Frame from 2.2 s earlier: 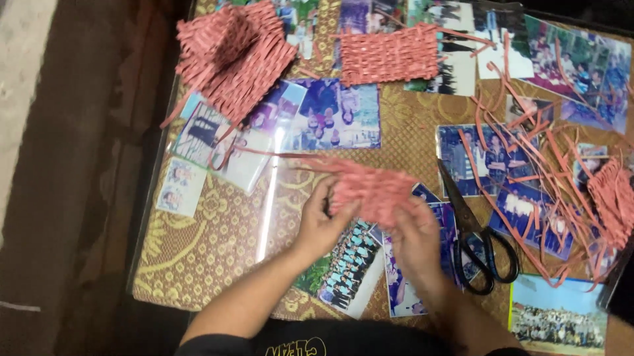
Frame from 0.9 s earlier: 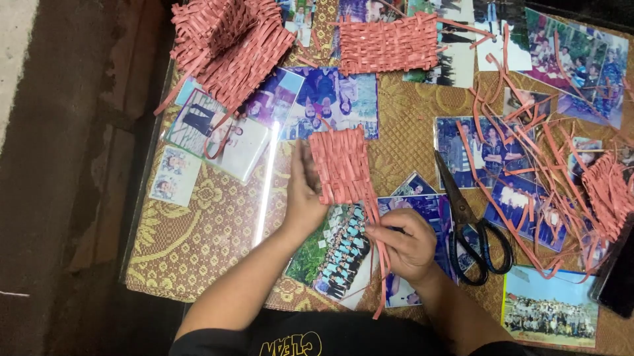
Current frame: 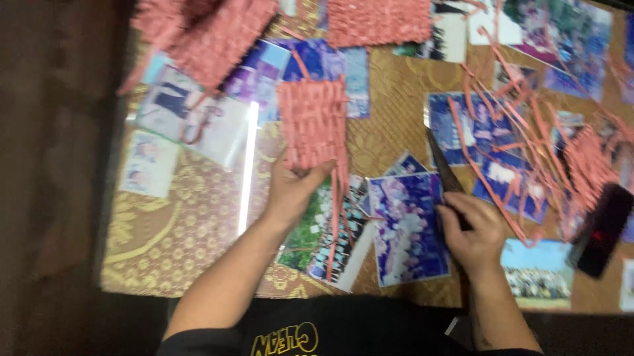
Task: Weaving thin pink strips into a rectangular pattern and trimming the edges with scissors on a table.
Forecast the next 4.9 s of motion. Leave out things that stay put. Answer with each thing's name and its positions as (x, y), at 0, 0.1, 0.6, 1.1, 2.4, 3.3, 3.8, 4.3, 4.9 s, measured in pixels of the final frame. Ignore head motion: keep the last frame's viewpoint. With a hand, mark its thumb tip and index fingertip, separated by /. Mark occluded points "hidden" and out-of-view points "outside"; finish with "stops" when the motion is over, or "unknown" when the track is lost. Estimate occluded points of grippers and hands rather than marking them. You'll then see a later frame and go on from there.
pink woven panel with long loose strips: (313, 124) (317, 129) (326, 130) (354, 147) (379, 178) (382, 179) (368, 157) (374, 164) (378, 177)
large black scissors: (452, 188) (452, 188) (453, 200) (423, 281) (405, 280) (397, 282) (422, 274) (414, 273) (411, 282)
left hand: (342, 163)/(330, 143) (343, 169)/(330, 148) (343, 170)/(333, 152) (350, 192)/(357, 173) (346, 195)/(345, 209) (349, 201)/(322, 217) (353, 201)/(348, 202) (349, 208)/(336, 204) (355, 225)/(366, 213)
right hand: (438, 205)/(443, 199) (465, 214)/(473, 204) (463, 248)/(474, 213) (459, 313)/(417, 288) (423, 286)/(397, 282) (382, 298)/(404, 304) (445, 310)/(412, 289) (438, 299)/(402, 285) (442, 309)/(405, 294)

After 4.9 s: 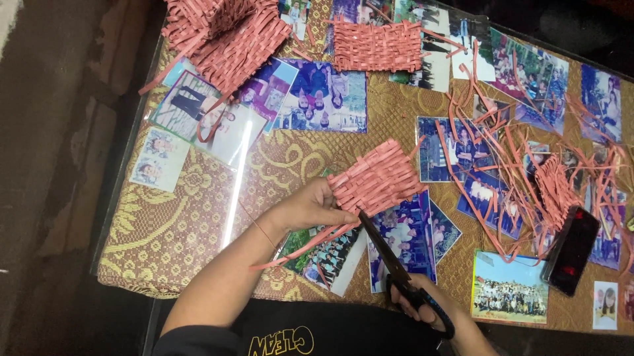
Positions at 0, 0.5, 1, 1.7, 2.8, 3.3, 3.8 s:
pink woven panel with long loose strips: (375, 179) (384, 190) (378, 184) (377, 186) (377, 185) (377, 187) (384, 184)
left hand: (353, 223)/(363, 212) (358, 221)/(371, 208) (353, 223)/(354, 219) (353, 222)/(359, 217) (355, 229)/(361, 216) (353, 219)/(358, 215) (352, 211)/(365, 190)

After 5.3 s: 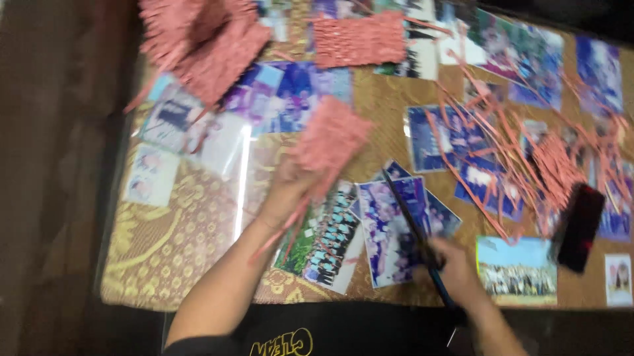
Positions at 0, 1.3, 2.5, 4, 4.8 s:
pink woven panel with long loose strips: (331, 137) (314, 148) (333, 137) (311, 130) (310, 126)
large black scissors: (422, 244) (436, 215) stops
black smartphone: (580, 227) (593, 229) (572, 231) stops
left hand: (330, 170)/(332, 162) (304, 180)/(283, 181) (346, 174)/(340, 145) (328, 152)/(322, 150) (344, 155)/(338, 146)
right hand: (416, 274)/(414, 252) (568, 219)/(631, 228) (336, 182)/(340, 180) (352, 193)/(354, 176) (361, 199)/(353, 192)

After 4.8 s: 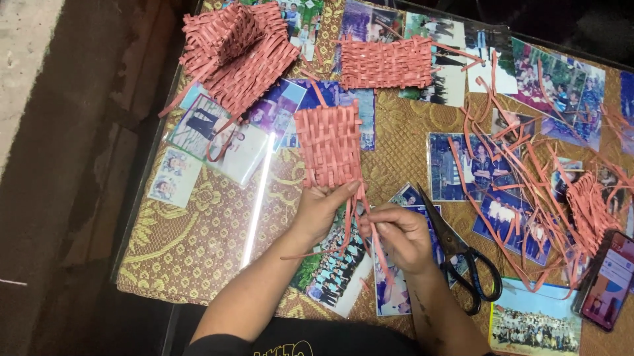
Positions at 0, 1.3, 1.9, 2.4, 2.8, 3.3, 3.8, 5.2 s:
pink woven panel with long loose strips: (330, 146) (318, 157) (305, 165) (352, 184) (362, 184) (374, 163) (379, 157) (385, 159)
left hand: (360, 179)/(356, 168) (343, 180)/(346, 165) (333, 161)/(332, 158) (367, 193)/(370, 177) (368, 193)/(376, 189) (372, 201)/(377, 188) (367, 202)/(374, 183) (369, 198)/(375, 177)
right hand: (374, 223)/(367, 216) (376, 209)/(375, 204) (362, 218)/(360, 207) (393, 198)/(388, 191) (398, 202)/(393, 200) (376, 213)/(371, 204) (368, 210)/(365, 210) (392, 214)/(386, 211)

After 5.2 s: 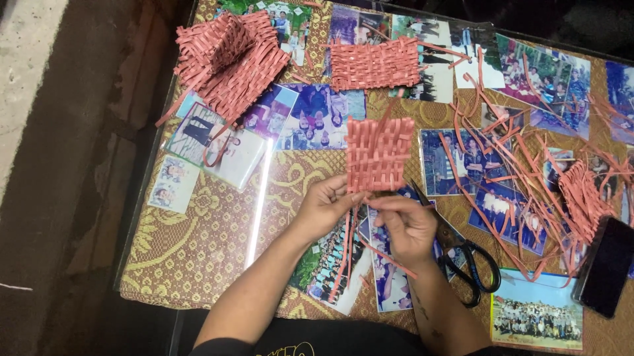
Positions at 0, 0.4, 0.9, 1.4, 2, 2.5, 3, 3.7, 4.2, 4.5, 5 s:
pink woven panel with long loose strips: (377, 155) (370, 165) (361, 165) (362, 167) (358, 158) (370, 170) (372, 170) (374, 177) (374, 178) (371, 173) (370, 174)
left hand: (364, 194)/(369, 174) (362, 202)/(361, 171) (340, 187)/(343, 172) (341, 180)/(349, 166) (337, 173)/(341, 169) (357, 185)/(356, 180) (359, 182)/(355, 189) (358, 184)/(357, 193) (360, 187)/(361, 196) (355, 182)/(356, 189) (363, 189)/(361, 191)
right hand: (387, 209)/(381, 206) (393, 210)/(386, 195) (387, 210)/(379, 200) (391, 206)/(385, 186) (381, 197)/(375, 187) (372, 198)/(369, 195) (373, 196)/(370, 199) stops

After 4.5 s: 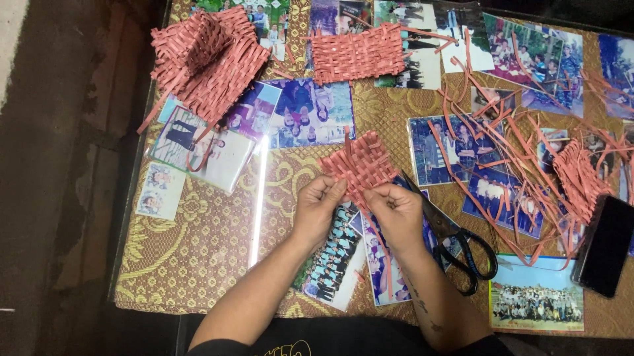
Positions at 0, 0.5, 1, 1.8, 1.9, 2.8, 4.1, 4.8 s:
left hand: (344, 178)/(346, 185) (353, 185)/(351, 187) (355, 189)/(357, 180) (338, 183)/(337, 184) (338, 182)/(337, 183) (339, 182)/(337, 185) (347, 193)/(347, 188) (344, 184)/(344, 195)

